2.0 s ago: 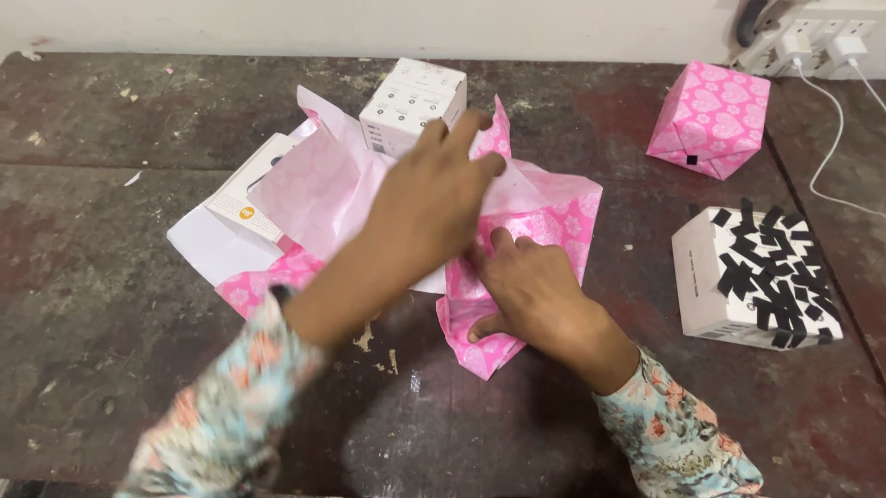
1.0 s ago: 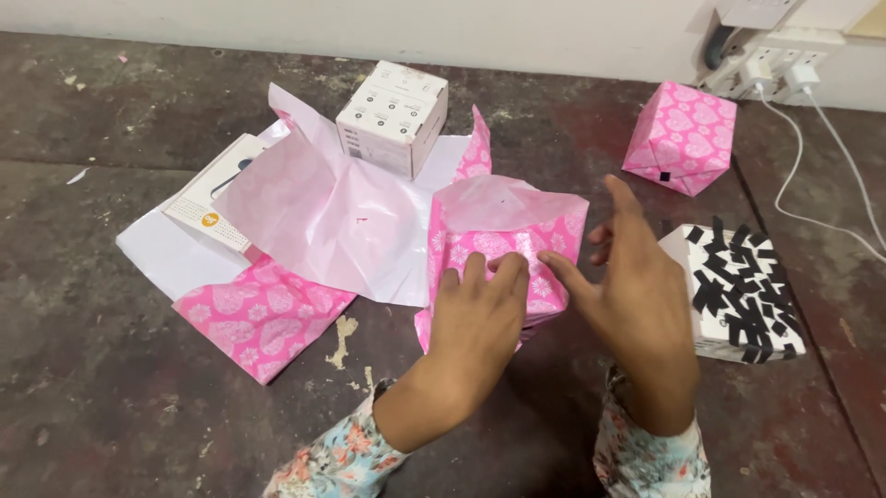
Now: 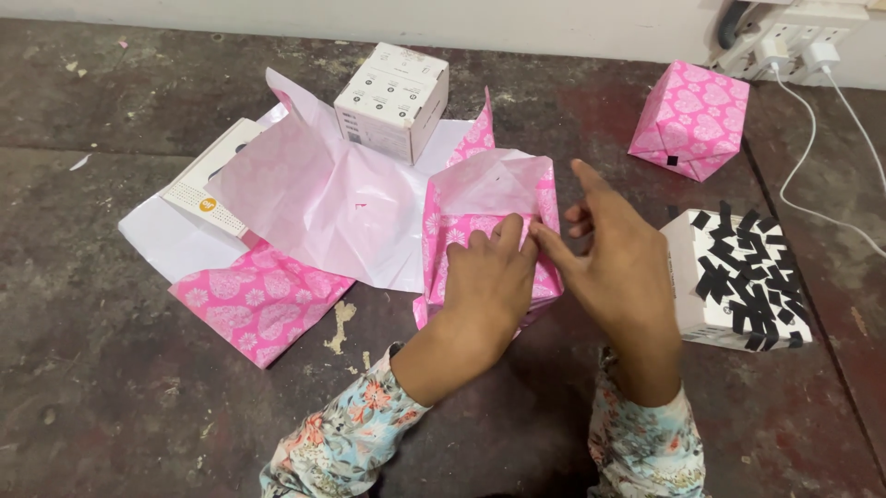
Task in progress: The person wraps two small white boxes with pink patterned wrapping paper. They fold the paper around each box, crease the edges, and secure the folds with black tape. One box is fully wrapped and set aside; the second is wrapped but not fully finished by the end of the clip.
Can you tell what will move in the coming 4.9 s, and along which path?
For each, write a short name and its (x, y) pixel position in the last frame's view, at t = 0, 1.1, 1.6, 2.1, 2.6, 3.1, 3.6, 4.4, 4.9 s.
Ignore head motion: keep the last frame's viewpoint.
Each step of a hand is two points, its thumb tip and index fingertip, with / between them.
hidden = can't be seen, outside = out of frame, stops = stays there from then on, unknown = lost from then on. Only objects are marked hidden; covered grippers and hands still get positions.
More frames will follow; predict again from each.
box partly wrapped in pink heart paper: (490, 260) (489, 257) (485, 256) (482, 264) (485, 267) (485, 266) (476, 273) (481, 270) (485, 267)
left hand: (514, 269)/(524, 230) (514, 267)/(528, 215) (503, 271)/(514, 222) (497, 285)/(516, 208) (487, 275)/(494, 251) (490, 290)/(490, 256) (430, 226)/(414, 170) (472, 206)/(470, 144) (495, 209)/(503, 161)
right hand: (536, 229)/(578, 161) (547, 292)/(566, 258) (524, 308)/(546, 262) (496, 318)/(517, 257) (486, 326)/(503, 257) (488, 324)/(507, 255) (459, 328)/(478, 230) (447, 314)/(477, 234) (452, 326)/(492, 241)

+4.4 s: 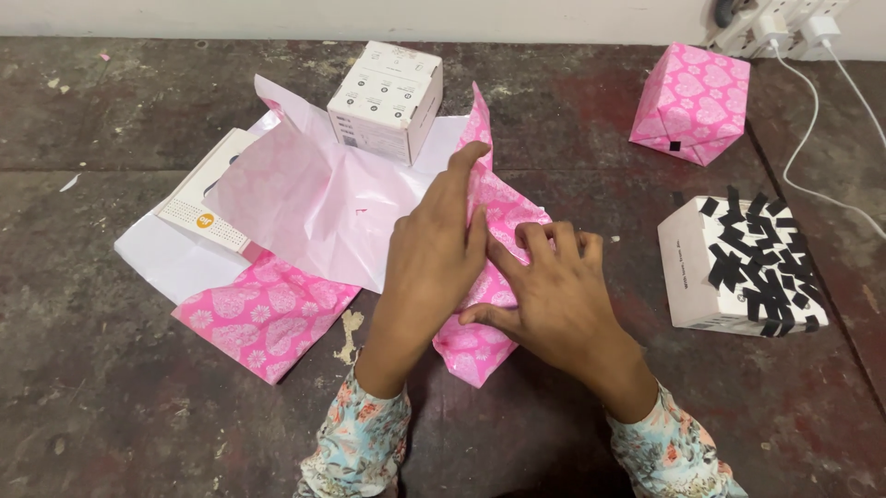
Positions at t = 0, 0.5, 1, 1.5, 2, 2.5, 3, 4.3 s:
left hand: (483, 208)/(478, 143) (506, 209)/(513, 158) (513, 205)/(516, 155) (502, 202)/(502, 154) (507, 197)/(504, 135) (504, 200)/(485, 163) (488, 190)/(474, 152) (475, 280)/(494, 236)
right hand: (462, 321)/(488, 236) (467, 333)/(503, 242) (515, 356)/(521, 236) (532, 374)/(525, 251) (507, 347)/(506, 250) (510, 343)/(497, 246) (507, 342)/(498, 241) (486, 171)/(482, 171)

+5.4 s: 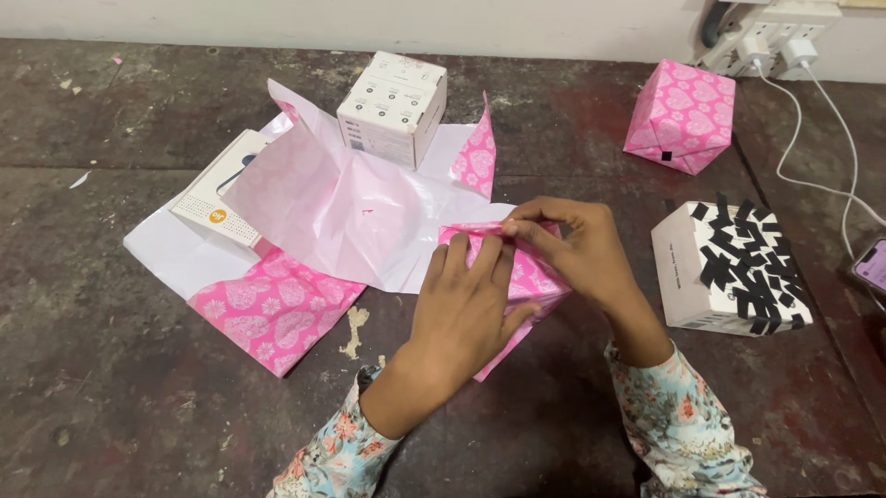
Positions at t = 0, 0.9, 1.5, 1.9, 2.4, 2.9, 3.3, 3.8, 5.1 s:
box partly wrapped in pink heart paper: (501, 279) (498, 268) (499, 270) (503, 273) (511, 270) (516, 261) (521, 259) (523, 258) (506, 272)
strip of black tape: hidden hidden hidden hidden hidden hidden hidden (730, 268) (507, 263)
left hand: (538, 306)/(505, 236) (523, 299)/(506, 248) (526, 299)/(520, 252) (519, 307)/(494, 242) (515, 307)/(503, 268) (507, 290)/(507, 269) (508, 288)/(515, 264) (513, 288)/(513, 262) (490, 307)/(501, 275)
right hand: (513, 230)/(508, 225) (509, 248)/(510, 235) (515, 258)/(510, 246) (518, 302)/(508, 267) (520, 309)/(517, 279) (581, 295)/(593, 270) (703, 285)/(737, 272) (717, 266)/(724, 265) (524, 285)/(517, 263)

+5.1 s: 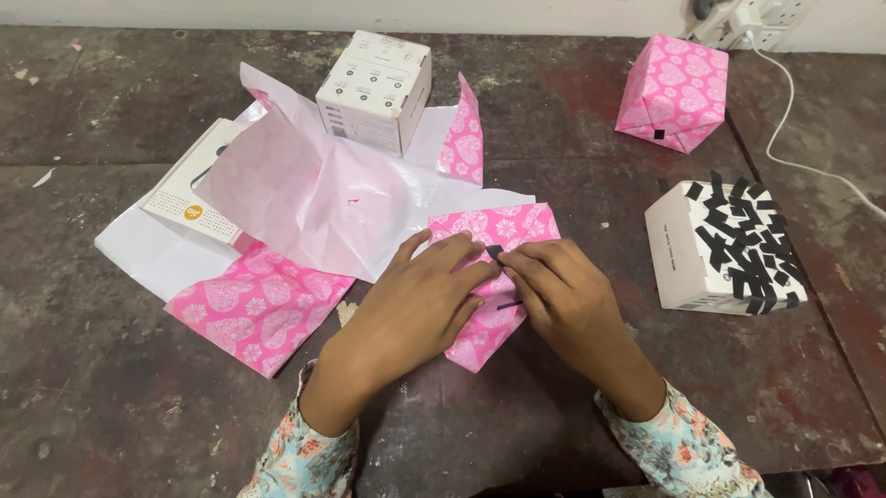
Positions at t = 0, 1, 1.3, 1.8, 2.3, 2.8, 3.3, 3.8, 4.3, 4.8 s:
box partly wrapped in pink heart paper: (496, 264) (499, 263) (501, 262) (508, 264) (510, 272) (508, 261) (521, 217) (510, 246) (481, 281) (476, 281)
strip of black tape: (496, 255) (502, 265) (501, 263) (504, 264) (509, 271) (507, 259) hidden hidden hidden hidden
left hand: (479, 301)/(491, 267) (489, 306)/(497, 249) (480, 325)/(502, 254) (456, 339)/(515, 276) (502, 334)/(545, 231) (515, 298)/(542, 177) (455, 287)/(367, 175) (471, 322)/(429, 190) (404, 247)/(383, 135) (413, 250)/(441, 223)
right hand: (514, 277)/(507, 254) (518, 305)/(504, 275) (515, 301)/(529, 289) (549, 300)/(563, 289) (506, 349)/(507, 340) (405, 396)/(391, 362) (548, 269)/(510, 223) (583, 270)/(571, 189) (598, 299)/(634, 185) (437, 309)/(463, 274)

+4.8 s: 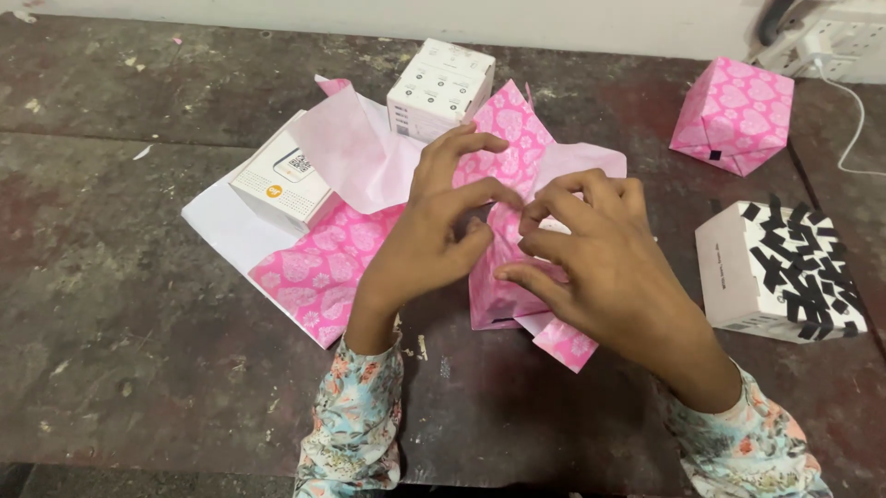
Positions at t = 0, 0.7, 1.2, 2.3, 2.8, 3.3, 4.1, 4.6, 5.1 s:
box partly wrapped in pink heart paper: (540, 260) (549, 258) (554, 259) (555, 253) (556, 253) (568, 267) (538, 252) (543, 246) (553, 248)
left hand: (482, 229)/(511, 205) (551, 265)/(538, 243) (544, 258)/(547, 250) (574, 284)/(564, 268) (572, 259)/(563, 246) (569, 262)/(564, 251) (535, 215)/(529, 204) (515, 189)/(531, 171) (508, 199)/(538, 122)
right hand: (503, 281)/(527, 254) (594, 295)/(586, 233) (631, 331)/(628, 307) (588, 290)/(596, 251) (580, 262)/(602, 247) (601, 297)/(635, 285) (502, 325)/(526, 263) (466, 330)/(525, 239) (466, 330)/(519, 229)

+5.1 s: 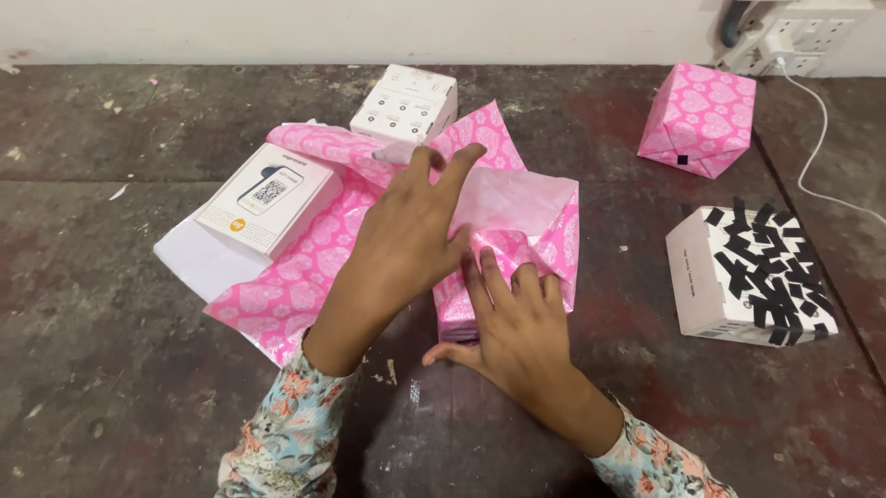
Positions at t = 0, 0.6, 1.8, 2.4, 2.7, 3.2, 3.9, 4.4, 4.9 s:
left hand: (456, 228)/(476, 153) (456, 197)/(489, 155) (491, 341)/(500, 318) (513, 292)/(527, 242) (517, 283)/(531, 238) (533, 287)/(537, 231) (543, 279)/(538, 233) (533, 279)/(539, 232) (531, 283)/(533, 245)
right hand: (426, 360)/(473, 255) (440, 367)/(455, 257) (494, 360)/(488, 231) (596, 208)/(573, 182) (567, 208)/(584, 197) (544, 234)/(589, 152) (616, 222)/(635, 181) (565, 309)/(565, 266) (539, 332)/(558, 247)

